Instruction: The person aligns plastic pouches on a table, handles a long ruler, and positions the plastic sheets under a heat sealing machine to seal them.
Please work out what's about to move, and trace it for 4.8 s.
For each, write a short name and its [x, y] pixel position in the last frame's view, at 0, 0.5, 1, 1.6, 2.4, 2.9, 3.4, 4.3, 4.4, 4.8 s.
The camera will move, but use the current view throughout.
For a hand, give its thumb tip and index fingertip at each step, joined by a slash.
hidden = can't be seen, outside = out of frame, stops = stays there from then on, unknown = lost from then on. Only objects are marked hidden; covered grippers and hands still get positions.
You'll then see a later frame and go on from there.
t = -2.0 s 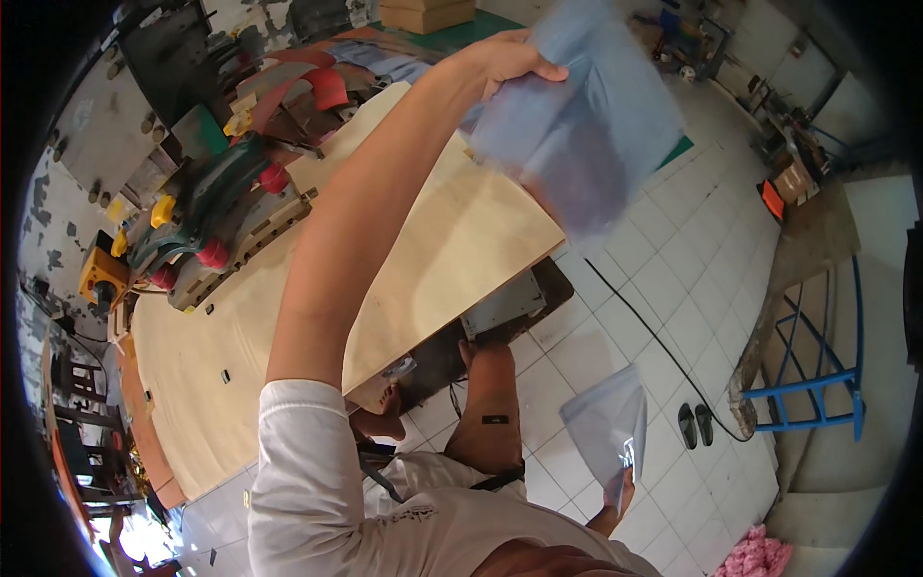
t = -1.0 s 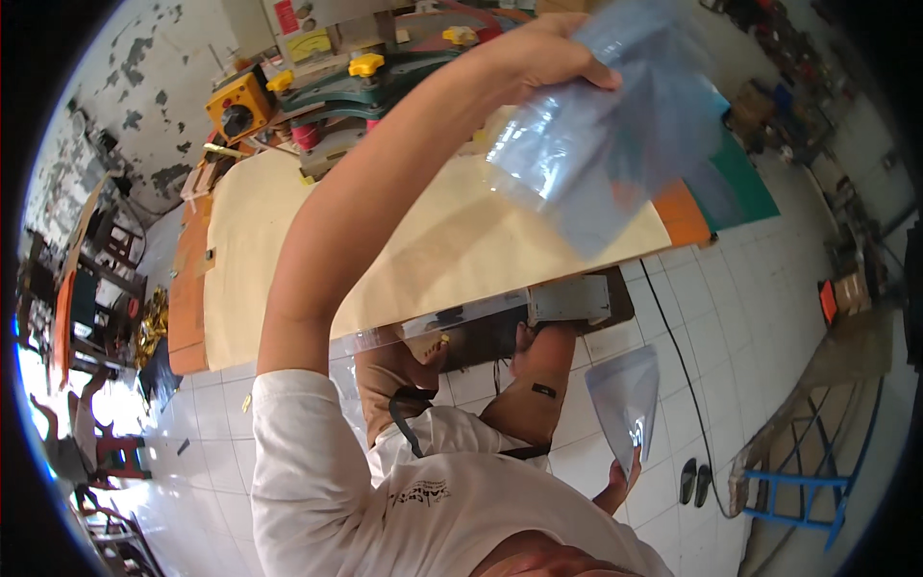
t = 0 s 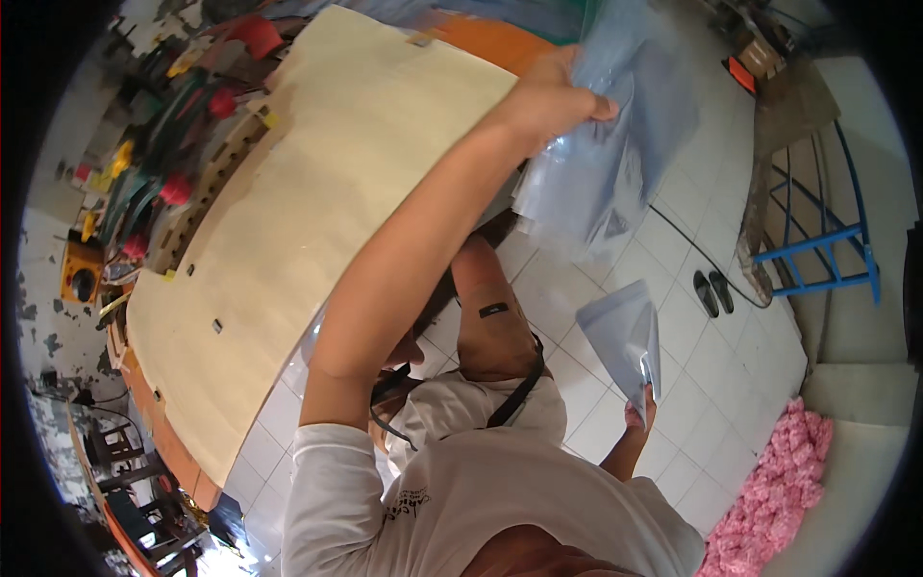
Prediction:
stack of bluish plastic pouches: [609, 141] [562, 200] [545, 211] [557, 236] [536, 244] [537, 242] [557, 249] [539, 181] [541, 192] [534, 238]
single translucent zip pouch: [625, 335] [647, 368] [646, 339] [642, 347] [636, 333] [643, 328] [647, 351] [652, 346] [655, 350] [654, 359]
left hand: [616, 109]/[613, 77] [572, 198]/[563, 177] [549, 208]/[538, 186] [558, 234]/[546, 214] [543, 237]/[530, 216] [543, 240]/[532, 220] [561, 248]/[548, 223] [532, 183]/[524, 178] [526, 205]/[522, 202] [515, 275]/[509, 261]
right hand: [651, 387]/[644, 383] [663, 417]/[660, 413] [664, 393]/[660, 390] [665, 395]/[662, 394] [664, 382]/[661, 378] [672, 378]/[670, 374] [674, 402]/[669, 396] [682, 385]/[675, 378] stops

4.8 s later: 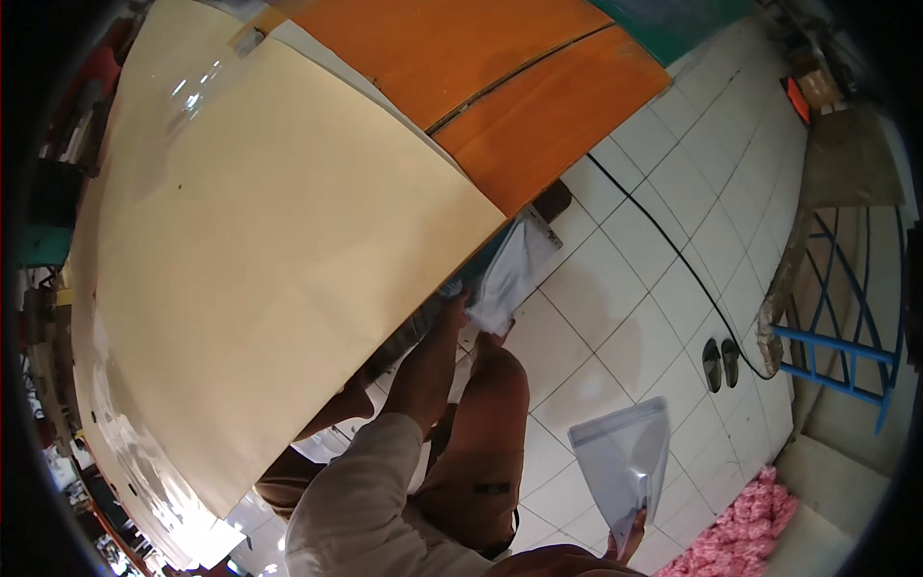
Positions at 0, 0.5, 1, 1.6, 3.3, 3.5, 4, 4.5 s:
stack of bluish plastic pouches: [508, 271] [495, 269] [453, 299] [453, 299] [453, 299] [453, 299] hidden hidden
single translucent zip pouch: [623, 462] [615, 440] [711, 349] outside outside stops
left hand: [477, 311]/[472, 290] [462, 283]/[450, 293] [424, 342]/[421, 340] [273, 530]/[268, 516] [281, 509]/[280, 502] [282, 503]/[285, 499] [285, 504]/[285, 497] [287, 497]/[285, 492]
right hand: [646, 515]/[639, 502] [646, 500]/[637, 486] [753, 464]/[740, 431] outside unknown

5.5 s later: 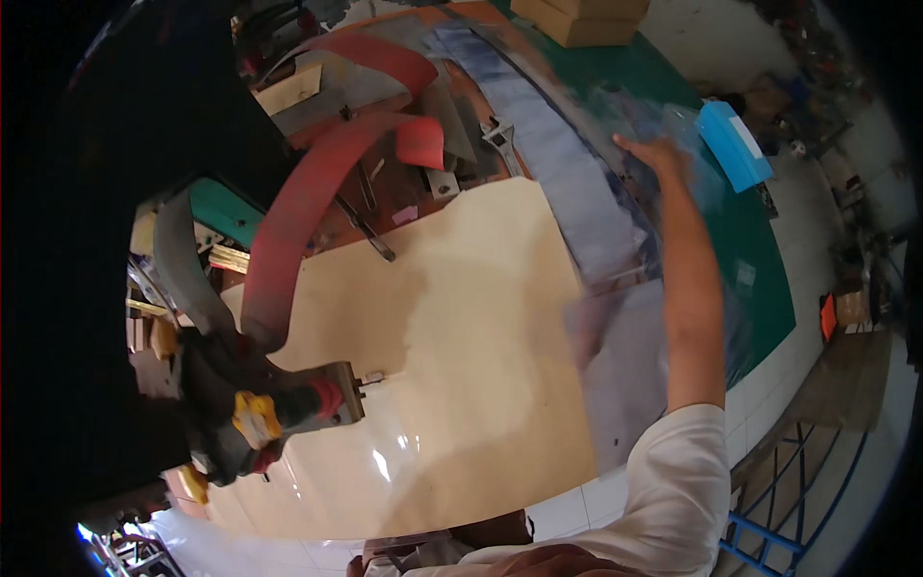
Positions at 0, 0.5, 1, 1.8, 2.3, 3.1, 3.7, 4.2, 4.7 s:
crumpled clear plastic bag: [656, 133] [651, 133] [640, 141] [654, 141] [656, 140] [673, 167] [685, 166] [685, 166] [699, 183]
left hand: [372, 526]/[374, 523] [386, 561]/[388, 559] [400, 576]/[402, 574] [546, 261]/[540, 229] [544, 261]/[541, 235] [541, 265]/[544, 245] unknown
right hand: [615, 144]/[670, 142] [668, 168]/[681, 162] [654, 140]/[680, 125] [605, 136]/[650, 136] [640, 151]/[653, 148] [686, 194]/[691, 195] [629, 138]/[642, 118] [601, 114]/[605, 114] [656, 138]/[649, 132]

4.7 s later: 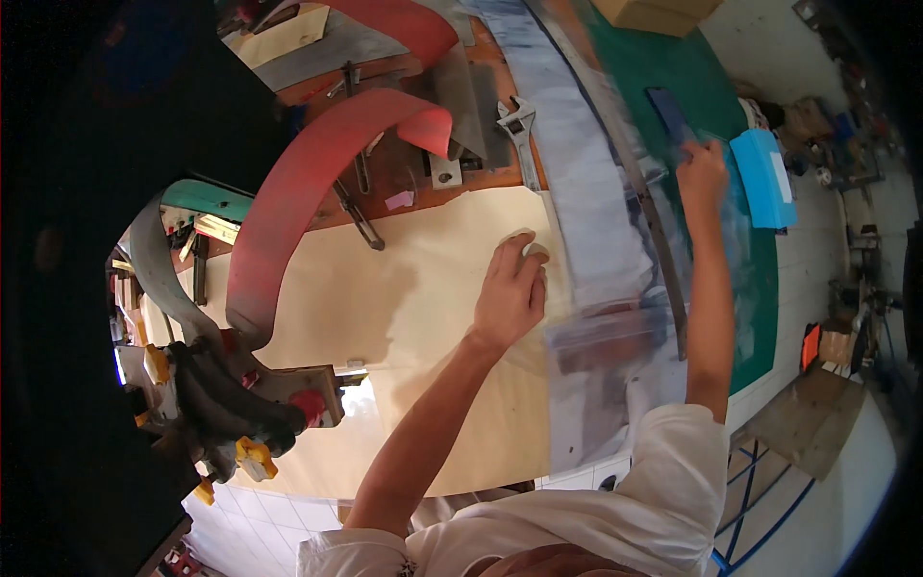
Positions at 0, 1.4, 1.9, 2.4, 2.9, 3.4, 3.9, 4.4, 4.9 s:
long metal ruler: [629, 159] [647, 103] [644, 102] [638, 109] [638, 109] [638, 109] hidden hidden hidden
crumpled clear plastic bag: [725, 216] [719, 244] stops
left hand: [539, 275]/[546, 261] [535, 274]/[545, 260] [535, 273]/[543, 259] [534, 268]/[544, 255] [541, 257]/[547, 247] [534, 256]/[542, 248] [401, 530]/[422, 525] [326, 458]/[327, 457] [333, 467]/[334, 466]
right hand: [695, 158]/[691, 149] [674, 204]/[686, 178] [679, 201]/[688, 181] [602, 240]/[637, 223] [604, 230]/[644, 209] [622, 348]/[658, 319] [467, 495]/[472, 499] [465, 462]/[463, 463] [452, 447]/[452, 447]

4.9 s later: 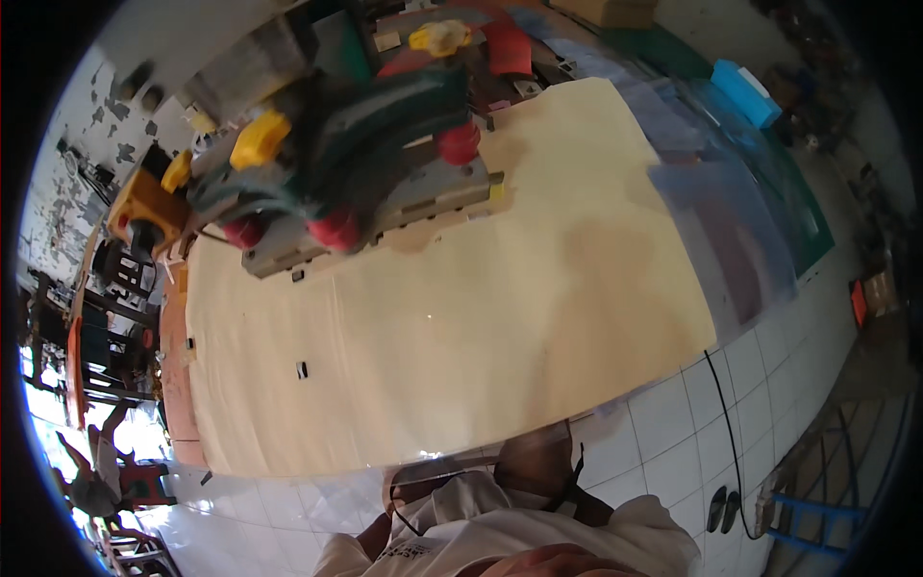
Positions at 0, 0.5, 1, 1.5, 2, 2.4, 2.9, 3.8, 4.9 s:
large clear plastic sheet: [433, 368] [433, 368] [434, 362] [427, 361] [422, 365] [419, 362] [413, 364] [425, 372] [426, 360]
left hand: [401, 515]/[401, 516] [386, 476]/[385, 470] [371, 528]/[382, 507] [301, 316]/[307, 306] [306, 322]/[312, 307] [307, 324]/[312, 304] [305, 321]/[310, 305] [300, 320]/[309, 303] [294, 318]/[304, 303]
right hand: [551, 475]/[549, 477] [721, 357]/[719, 355] [544, 356]/[542, 320] [492, 373]/[479, 304] [480, 373]/[480, 299] unknown

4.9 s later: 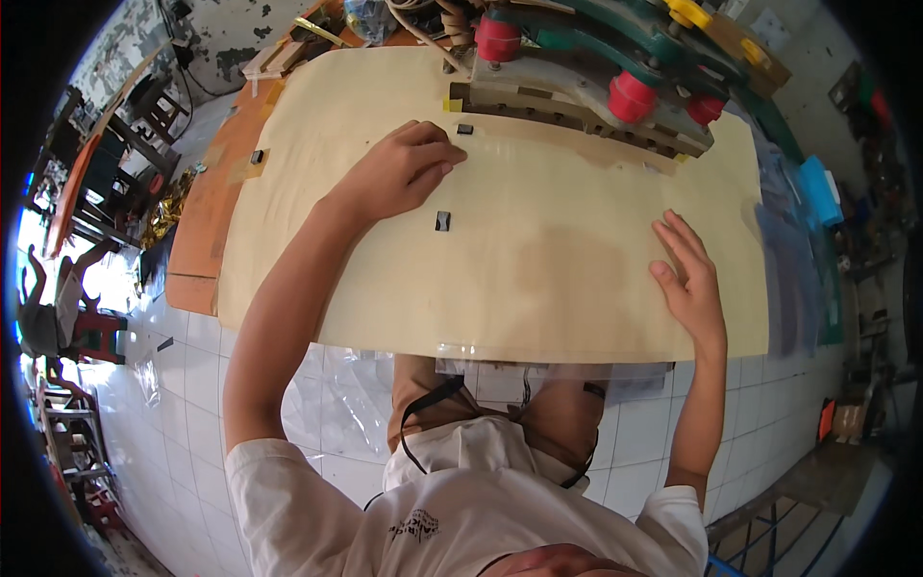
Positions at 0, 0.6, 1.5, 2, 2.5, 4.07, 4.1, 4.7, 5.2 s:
small clear plastic piece: hidden hidden hidden [760, 197] [850, 159] [594, 252] [597, 250] [655, 210] [741, 220]
left hand: [438, 166]/[457, 157] [431, 166]/[458, 157] [432, 165]/[455, 160] [423, 169]/[452, 161] [441, 169]/[472, 161] [582, 320]/[576, 219] [582, 327]/[580, 222] outside unknown
right hand: [654, 264]/[659, 226] [652, 261]/[655, 230] [650, 270]/[655, 232] [758, 190]/[769, 192] [867, 148]/[869, 157] [596, 329]/[636, 246] [598, 317]/[637, 242] [661, 234]/[660, 218] [739, 220]/[738, 218]

